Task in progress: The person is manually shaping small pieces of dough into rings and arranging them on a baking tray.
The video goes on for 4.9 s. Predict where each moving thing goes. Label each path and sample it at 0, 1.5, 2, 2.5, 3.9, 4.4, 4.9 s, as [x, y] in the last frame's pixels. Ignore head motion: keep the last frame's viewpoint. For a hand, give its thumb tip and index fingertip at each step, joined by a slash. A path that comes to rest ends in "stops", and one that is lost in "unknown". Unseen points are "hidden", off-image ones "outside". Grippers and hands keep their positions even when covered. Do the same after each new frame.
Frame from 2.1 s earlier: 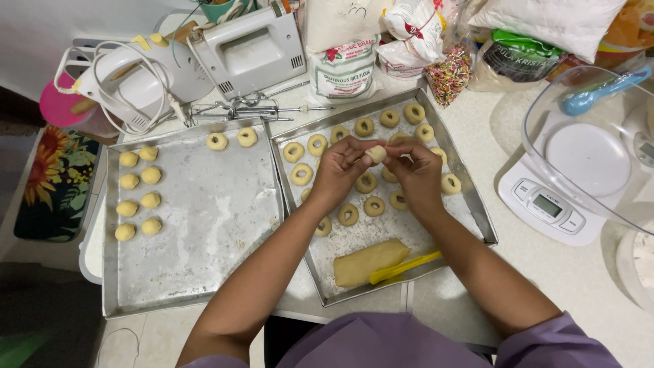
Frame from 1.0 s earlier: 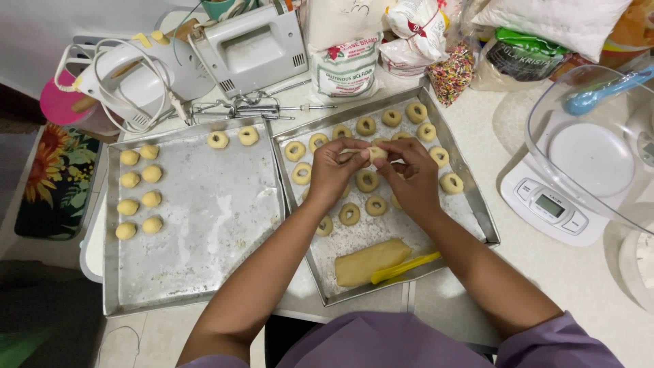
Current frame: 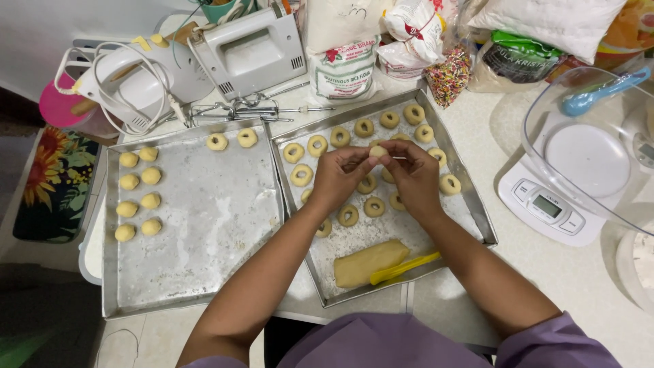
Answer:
small yellow dough piece: [378, 152] [362, 154] [369, 156] [372, 153] [378, 159] [377, 158] [374, 164]
left hand: [380, 157]/[378, 146] [362, 152]/[371, 155] [373, 156]/[375, 155] [372, 154]/[374, 155] [368, 155]/[378, 154] [384, 163]/[383, 166] [368, 146]/[379, 161]
right hand: [379, 156]/[382, 144] [386, 152]/[389, 140] [388, 151]/[388, 139] [377, 155]/[373, 153] [394, 148]/[371, 153] [388, 154]/[383, 153] [380, 153]/[374, 148]

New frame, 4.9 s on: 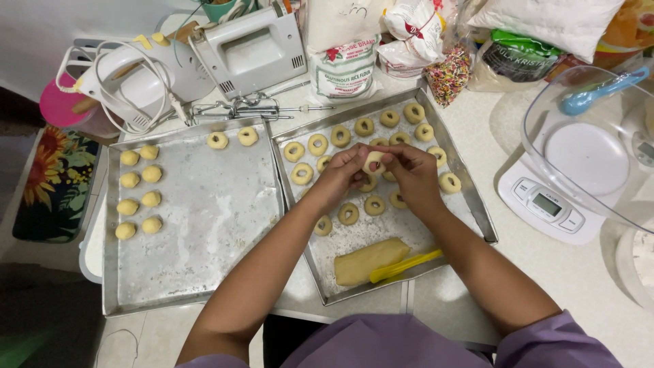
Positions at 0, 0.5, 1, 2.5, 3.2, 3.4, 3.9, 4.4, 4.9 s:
small yellow dough piece: [374, 163] [376, 153] [378, 156] [375, 153] [183, 147] stops
small yellow dough piece: [149, 152] [149, 152] [149, 152] [149, 152] [148, 149] [148, 148] [148, 146] [364, 162] [370, 163]
left hand: [368, 144]/[379, 160] [367, 147]/[379, 149] [365, 144]/[373, 158] [367, 148]/[373, 156] [184, 142]/[176, 139] [181, 141]/[181, 140] [148, 151]/[137, 145] [367, 165]/[364, 151] [357, 156]/[368, 152]
right hand: [380, 151]/[374, 146] [374, 156]/[373, 155] [401, 140]/[379, 157] [387, 147]/[378, 159] [387, 148]/[388, 134] [387, 150]/[389, 135] [385, 150]/[387, 136] [360, 172]/[364, 147] [366, 168]/[370, 154]

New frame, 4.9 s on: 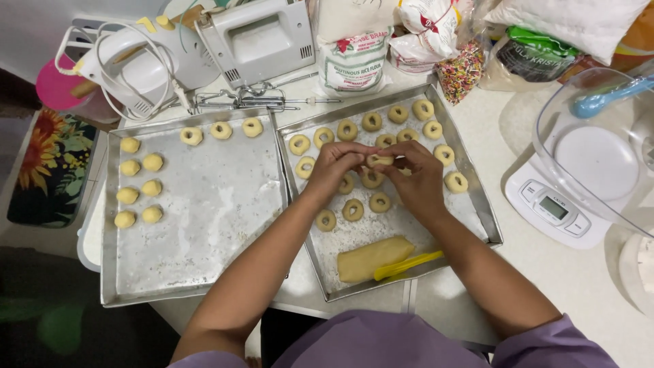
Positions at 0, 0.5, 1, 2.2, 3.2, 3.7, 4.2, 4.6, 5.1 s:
left hand: [364, 153]/[376, 149] [377, 159]/[375, 140] [378, 154]/[376, 141] [370, 155]/[371, 152] [381, 163]/[383, 153] [377, 161]/[378, 149] [384, 160]/[381, 145] [381, 158]/[377, 148] [378, 155]/[375, 144]
right hand: [374, 165]/[378, 151] [387, 154]/[386, 141] [372, 167]/[377, 144] [381, 162]/[388, 155] [395, 145]/[394, 143] [377, 164]/[377, 156] [385, 157]/[382, 148] [382, 155]/[383, 145] [388, 152]/[394, 140]

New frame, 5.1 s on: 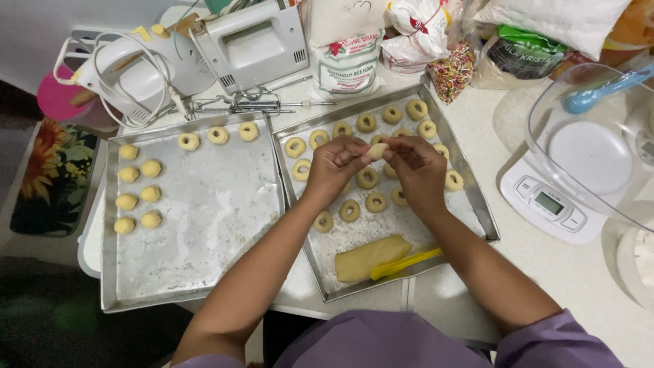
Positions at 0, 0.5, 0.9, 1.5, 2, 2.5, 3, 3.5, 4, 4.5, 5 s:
small yellow dough piece: [378, 151] [377, 160] [377, 153] [372, 159] [376, 154] [376, 151] [377, 151] [377, 152] [374, 153] [369, 156] [359, 152]
left hand: [372, 155]/[369, 145] [372, 160]/[370, 156] [375, 161]/[369, 128] [368, 160]/[365, 150] [380, 164]/[373, 146] [376, 155]/[372, 146] [377, 158]/[372, 144] [385, 160]/[378, 146] [382, 163]/[374, 148] [371, 159]/[374, 153] [357, 151]/[367, 152]
right hand: [381, 151]/[387, 140] [374, 164]/[372, 152] [378, 156]/[373, 133] [372, 163]/[370, 145] [373, 162]/[380, 143] [375, 159]/[379, 143] [377, 156]/[376, 142] [374, 158]/[381, 144] [379, 155]/[381, 143] [374, 159]/[377, 146] [396, 143]/[394, 130]

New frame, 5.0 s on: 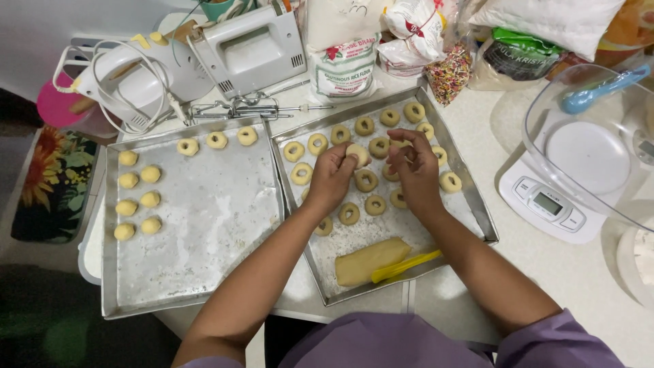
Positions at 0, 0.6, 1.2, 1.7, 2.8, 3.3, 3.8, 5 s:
small yellow dough piece: [357, 155] [369, 158] [377, 155] [378, 161] [381, 159] [375, 163] [284, 130] [250, 157]
left hand: [355, 154]/[365, 155] [373, 162]/[373, 158] [378, 165]/[380, 161] [372, 163]/[377, 161] [374, 162]/[381, 164] [365, 154]/[365, 162] [287, 130]/[284, 128] [127, 144]/[131, 139]
right hand: [394, 146]/[392, 133] [369, 166]/[369, 147] [377, 152]/[371, 157] [374, 156]/[376, 172] [394, 148]/[386, 156] [390, 152]/[381, 158] [380, 155]/[384, 130] [380, 156]/[379, 140]

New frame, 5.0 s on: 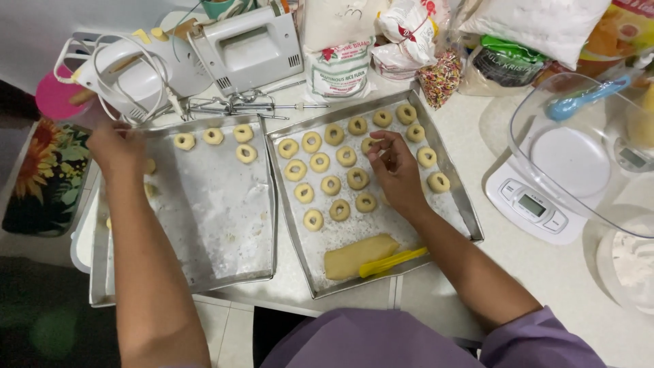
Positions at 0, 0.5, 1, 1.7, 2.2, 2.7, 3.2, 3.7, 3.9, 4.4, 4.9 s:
small yellow dough piece: hidden [359, 147] [366, 148] [359, 148] [365, 149] [372, 152] [363, 147] [366, 148] [367, 147] [370, 149] [365, 153]
left hand: [125, 135]/[129, 131] [363, 150]/[362, 137] [363, 158]/[363, 149] [357, 148]/[361, 150] [365, 158]/[363, 149] [370, 159]/[372, 152] [368, 158]/[366, 141] [364, 156]/[362, 141] [365, 158]/[366, 154] [373, 156]/[366, 143] [365, 155]/[363, 148]
right hand: [372, 153]/[371, 138] [354, 163]/[365, 138] [367, 156]/[368, 149] [370, 151]/[369, 144] [367, 157]/[370, 142] [373, 157]/[375, 149] [372, 151]/[374, 143] [379, 145]/[376, 145] [364, 161]/[368, 144] [376, 154]/[369, 151] [374, 155]/[371, 151]

